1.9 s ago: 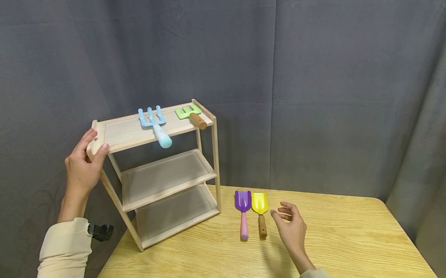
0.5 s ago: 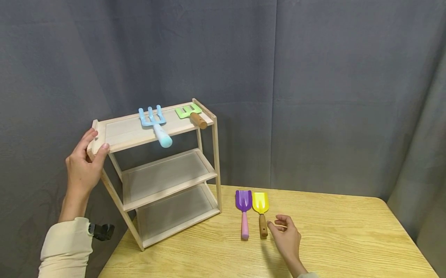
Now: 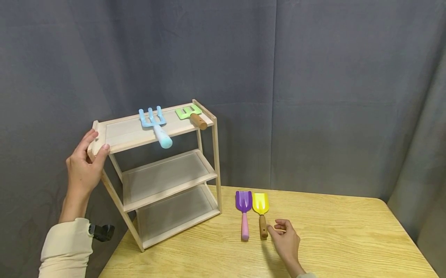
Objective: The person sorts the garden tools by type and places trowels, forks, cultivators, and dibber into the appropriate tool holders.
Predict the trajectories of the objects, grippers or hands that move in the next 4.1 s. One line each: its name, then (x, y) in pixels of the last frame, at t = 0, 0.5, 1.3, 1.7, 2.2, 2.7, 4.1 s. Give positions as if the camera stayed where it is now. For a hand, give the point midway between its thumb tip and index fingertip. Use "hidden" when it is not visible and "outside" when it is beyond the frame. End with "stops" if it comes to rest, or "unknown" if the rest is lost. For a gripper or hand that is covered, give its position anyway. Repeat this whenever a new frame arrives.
right hand: (270, 218) (269, 223) (266, 225) (265, 224) (264, 226) (263, 229) (267, 228)

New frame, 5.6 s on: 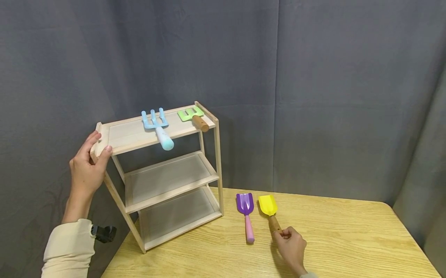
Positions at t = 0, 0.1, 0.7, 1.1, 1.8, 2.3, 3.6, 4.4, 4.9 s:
yellow trowel with wooden handle: (270, 214) (271, 214) (271, 212) (270, 211) (266, 211) (263, 215) (246, 218) (236, 213) (231, 206)
right hand: (276, 229) (276, 228) (279, 228) (279, 227) (278, 229) (278, 234) (265, 236) (258, 234) (251, 228)

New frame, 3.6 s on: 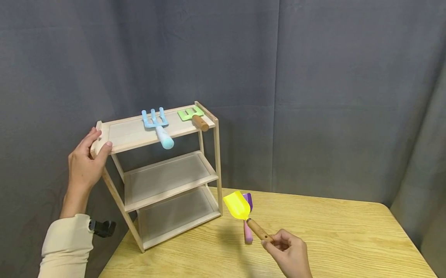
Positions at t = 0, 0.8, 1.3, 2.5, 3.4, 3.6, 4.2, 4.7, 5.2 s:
yellow trowel with wooden handle: (245, 218) (235, 212) (230, 206) (216, 186) (208, 177) (207, 175) (205, 172) (203, 170) (200, 169)
right hand: (264, 235) (256, 233) (249, 227) (233, 208) (224, 196) (223, 194) (217, 187) (215, 185) (211, 183)

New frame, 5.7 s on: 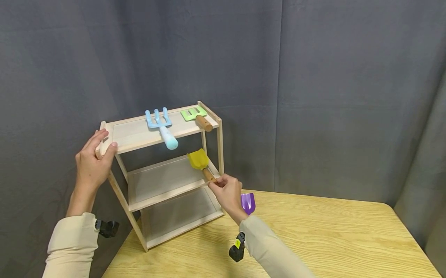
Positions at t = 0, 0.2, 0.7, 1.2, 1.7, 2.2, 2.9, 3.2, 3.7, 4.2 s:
right hand: (213, 180) (213, 180) (213, 180) (212, 179) (213, 179) (214, 178) (217, 181) (219, 182) (225, 185) (232, 188)

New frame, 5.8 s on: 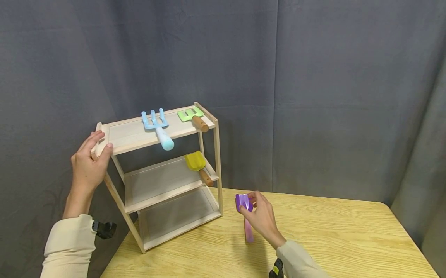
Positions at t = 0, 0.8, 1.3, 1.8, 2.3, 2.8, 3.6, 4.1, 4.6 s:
right hand: (244, 199) (247, 202) (248, 205) (249, 211) (250, 215) (249, 219) (248, 224) (247, 227) (247, 229)

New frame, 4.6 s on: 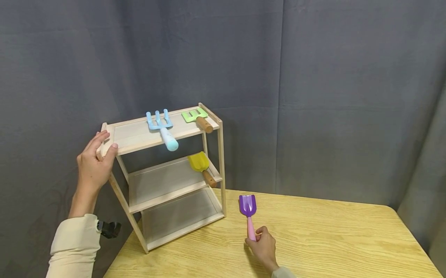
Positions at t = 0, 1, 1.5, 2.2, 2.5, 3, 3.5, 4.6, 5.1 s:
purple trowel with pink handle: (249, 217) (249, 217) (250, 217) (250, 216) (252, 216) (254, 212) stops
right hand: (250, 231) (252, 231) (253, 229) (256, 227) (258, 227) (261, 223) (265, 223) (272, 226) (272, 229)

